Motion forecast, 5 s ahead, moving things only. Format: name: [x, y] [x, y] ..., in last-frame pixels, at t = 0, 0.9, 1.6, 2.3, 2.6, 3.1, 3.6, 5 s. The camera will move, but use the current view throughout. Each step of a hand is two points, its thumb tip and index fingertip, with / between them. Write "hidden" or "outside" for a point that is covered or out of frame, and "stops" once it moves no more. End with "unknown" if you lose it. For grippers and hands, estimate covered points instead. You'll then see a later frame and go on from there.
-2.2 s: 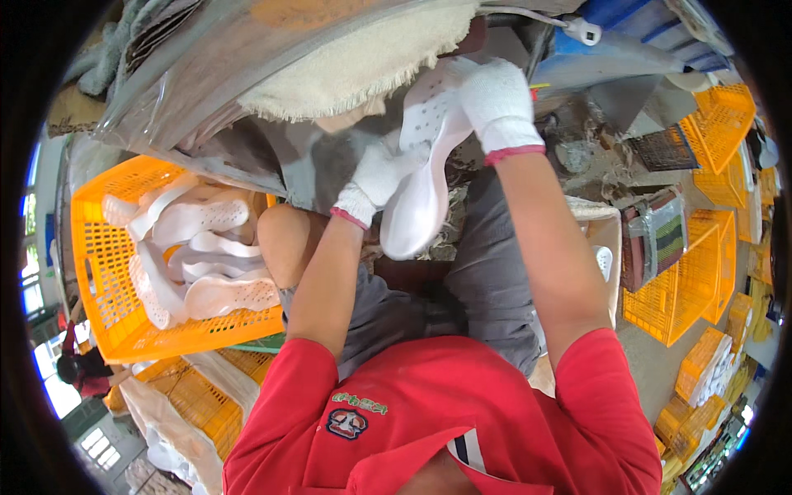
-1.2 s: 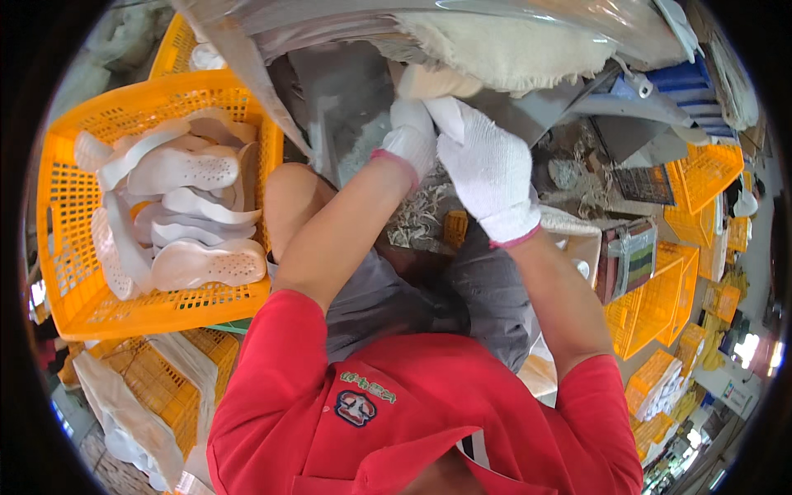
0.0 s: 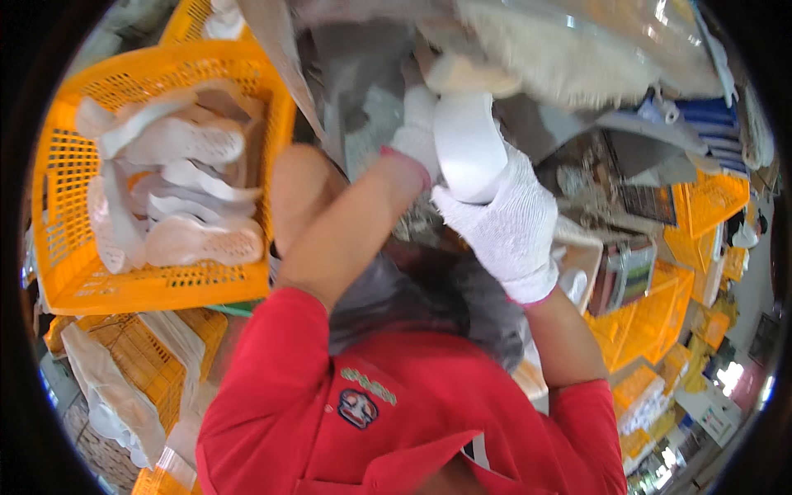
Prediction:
white shoe sole: [468, 142] [482, 168] [471, 126] [542, 200] hidden hidden hidden hidden
white shoe sole: [203, 241] [203, 241] [203, 241] [203, 241] [203, 247] [232, 247] [569, 167] [531, 171]
left hand: [438, 68]/[472, 68] [439, 87]/[496, 100] [430, 73]/[458, 80] [403, 149]/[402, 160] [202, 191]/[188, 183] [193, 222]/[199, 190] [523, 99]/[529, 96] [525, 124]/[517, 119]
right hand: [438, 192]/[480, 143] [453, 219]/[476, 160] [466, 186]/[477, 168] [545, 268]/[548, 253] [556, 300]/[564, 288] [461, 303]/[492, 227] [574, 221]/[591, 185] [541, 144]/[551, 110]

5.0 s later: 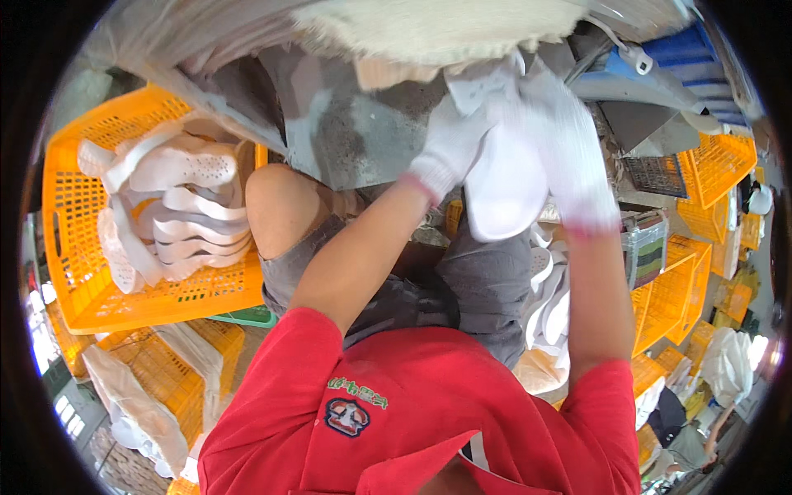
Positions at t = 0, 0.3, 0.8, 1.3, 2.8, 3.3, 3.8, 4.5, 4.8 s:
white shoe sole: [501, 155] [461, 139] [434, 114] [411, 166] [460, 179] [584, 277] hidden hidden hidden
white shoe sole: [181, 168] [181, 168] [181, 168] [181, 168] [181, 168] [181, 168] [372, 209] [469, 91] [424, 160]
left hand: [494, 107]/[488, 103] [430, 93]/[471, 99] [415, 82]/[436, 76] [386, 45]/[426, 47] [386, 92]/[421, 84] [253, 188]/[247, 178] [441, 338]/[440, 307] [439, 69]/[435, 73] [435, 146]/[437, 131]
right hand: [503, 124]/[510, 87] [488, 208]/[460, 168] [426, 134]/[432, 95] [400, 144]/[406, 105] [478, 230]/[480, 200] [567, 293]/[576, 276] [474, 278]/[475, 236] [522, 119]/[522, 88] [480, 85]/[485, 70]

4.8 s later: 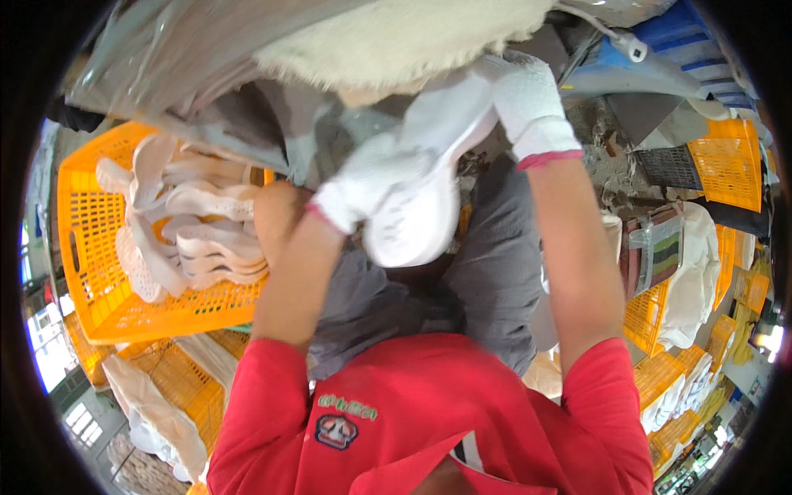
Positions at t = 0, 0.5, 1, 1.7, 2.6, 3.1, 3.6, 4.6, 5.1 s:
white shoe sole: [431, 167] [501, 78] [494, 160] [430, 127] [424, 172] [411, 136] [424, 166] [591, 322] [598, 350]
left hand: [432, 155]/[435, 139] [472, 61]/[470, 63] [488, 99]/[484, 94] [416, 93]/[436, 89] [389, 76]/[433, 72] [374, 74]/[417, 70] [401, 91]/[426, 90] [244, 192]/[242, 186] [319, 220]/[314, 207]
right hand: [472, 90]/[477, 74] [505, 102]/[565, 71] [480, 135]/[494, 88] [417, 141]/[409, 113] [393, 246]/[420, 164] [383, 177]/[411, 125] [423, 218]/[413, 154] [545, 315]/[549, 300] [527, 288]/[543, 269]

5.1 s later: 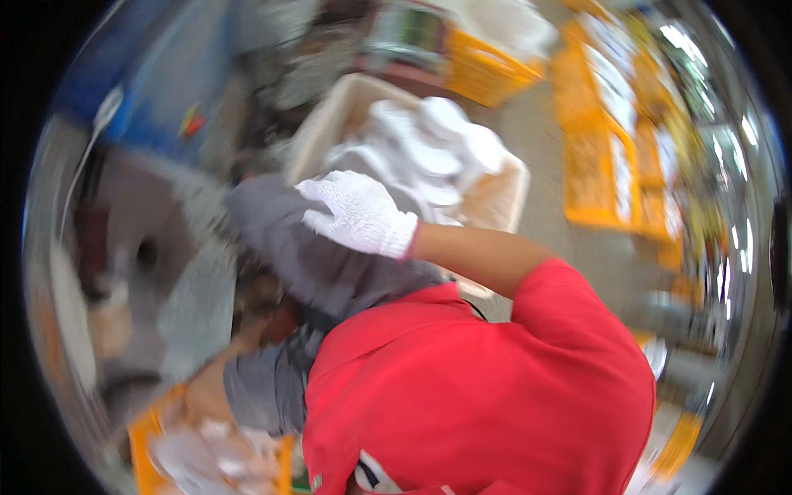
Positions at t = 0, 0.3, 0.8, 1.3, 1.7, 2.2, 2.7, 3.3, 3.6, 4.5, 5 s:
white shoe sole: hidden [230, 299] [186, 187] [228, 250] [183, 193] [172, 230] [177, 210] [180, 249] [232, 264] [183, 262] [230, 273]
left hand: [208, 380]/[204, 377] [301, 320]/[273, 304] [148, 222]/[153, 200] [183, 256]/[181, 242] [153, 211]/[161, 198] [162, 264]/[162, 270] [157, 216]/[169, 206] [159, 266]/[160, 244] [157, 258]/[162, 238] [150, 296]/[156, 258] [161, 269]/[166, 246]
right hand: [313, 234]/[308, 207] [265, 278]/[248, 273] [186, 238]/[158, 210] [155, 231]/[142, 228] [175, 225]/[149, 153] [143, 214]/[140, 186] [194, 231]/[165, 245] [164, 298]/[146, 289] [176, 312]/[158, 299] [177, 324]/[155, 302] [194, 339]/[164, 304]

